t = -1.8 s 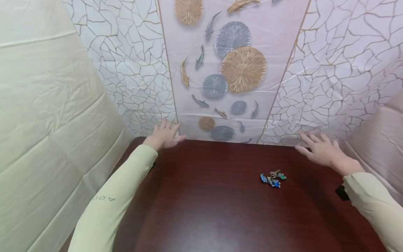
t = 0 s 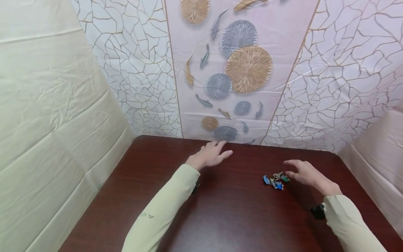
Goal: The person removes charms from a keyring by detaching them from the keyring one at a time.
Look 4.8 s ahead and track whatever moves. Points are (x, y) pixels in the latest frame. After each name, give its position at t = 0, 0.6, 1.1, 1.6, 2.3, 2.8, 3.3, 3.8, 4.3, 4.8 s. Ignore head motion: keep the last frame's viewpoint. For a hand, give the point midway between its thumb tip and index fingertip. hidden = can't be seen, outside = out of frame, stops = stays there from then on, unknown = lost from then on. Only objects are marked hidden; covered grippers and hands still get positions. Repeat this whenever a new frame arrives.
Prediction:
keyring with colorful charms: (278, 181) (278, 181) (277, 181) (277, 183) (273, 184) (271, 181) (268, 178) (265, 175) (258, 172) (250, 172)
small blue charm: (266, 181) (266, 181) (266, 181) (266, 181) hidden hidden hidden hidden hidden (236, 163)
left hand: (232, 146) (251, 157) (264, 170) (269, 179) (274, 179) (273, 177) (271, 175) (264, 170) (255, 169) (252, 164)
right hand: (286, 168) (283, 175) (281, 178) (280, 180) (275, 175) (272, 171) (274, 167) (271, 166) (265, 166) (261, 168)

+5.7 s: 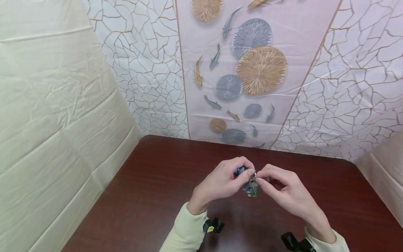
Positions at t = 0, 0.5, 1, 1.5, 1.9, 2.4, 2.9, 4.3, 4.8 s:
right hand: (260, 182) (258, 182) (255, 180) (258, 175) (259, 172) (257, 170) (256, 169) (258, 167) (259, 174)

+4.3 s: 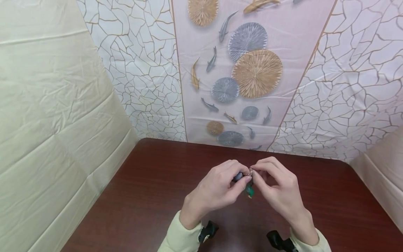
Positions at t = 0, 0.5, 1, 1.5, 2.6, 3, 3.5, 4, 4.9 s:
small blue charm: (238, 177) (238, 178) (239, 179) (238, 178) (240, 179) (240, 177) (235, 173) (221, 165) (206, 161)
left hand: (252, 177) (253, 179) (253, 180) (252, 180) (254, 179) (253, 178) (248, 174) (234, 165) (217, 161)
right hand: (255, 169) (256, 176) (256, 174) (256, 173) (258, 175) (259, 176) (262, 172) (257, 173) (252, 177)

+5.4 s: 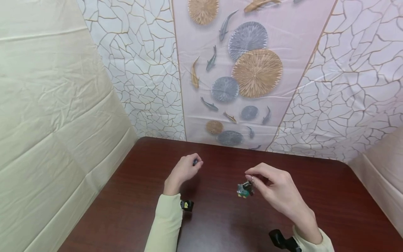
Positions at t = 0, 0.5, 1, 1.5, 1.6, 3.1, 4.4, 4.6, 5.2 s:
small blue charm: (196, 162) (192, 167) (188, 171) (184, 175) stops
left hand: (206, 163) (198, 169) (190, 170) (187, 167) (186, 166) (220, 163) (248, 181) (248, 181) (246, 176)

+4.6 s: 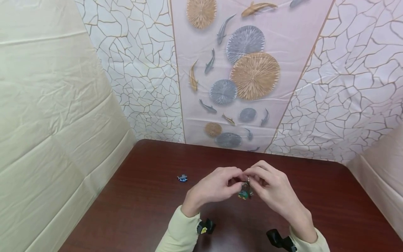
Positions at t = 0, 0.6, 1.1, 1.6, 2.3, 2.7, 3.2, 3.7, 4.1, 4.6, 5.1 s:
keyring with colorful charms: (245, 190) (239, 190) (243, 191) (240, 189) (240, 186) (239, 182) (239, 181) (239, 183) (239, 180) (238, 182) (240, 188)
left hand: (247, 183) (244, 178) (247, 180) (247, 178) (245, 174) (245, 172) (245, 171) (244, 173) (244, 172) (244, 172) (246, 176)
right hand: (250, 176) (248, 178) (252, 176) (252, 177) (250, 178) (249, 177) (251, 180) (249, 180) (248, 181) (248, 183) (251, 189)

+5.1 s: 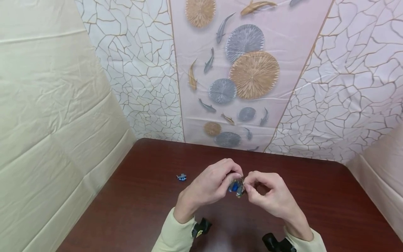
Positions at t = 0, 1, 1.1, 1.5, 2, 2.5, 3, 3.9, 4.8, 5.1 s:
right hand: (249, 189) (245, 182) (245, 181) (245, 179) (250, 181) (253, 176) (247, 174) (248, 175) (247, 176) (249, 179)

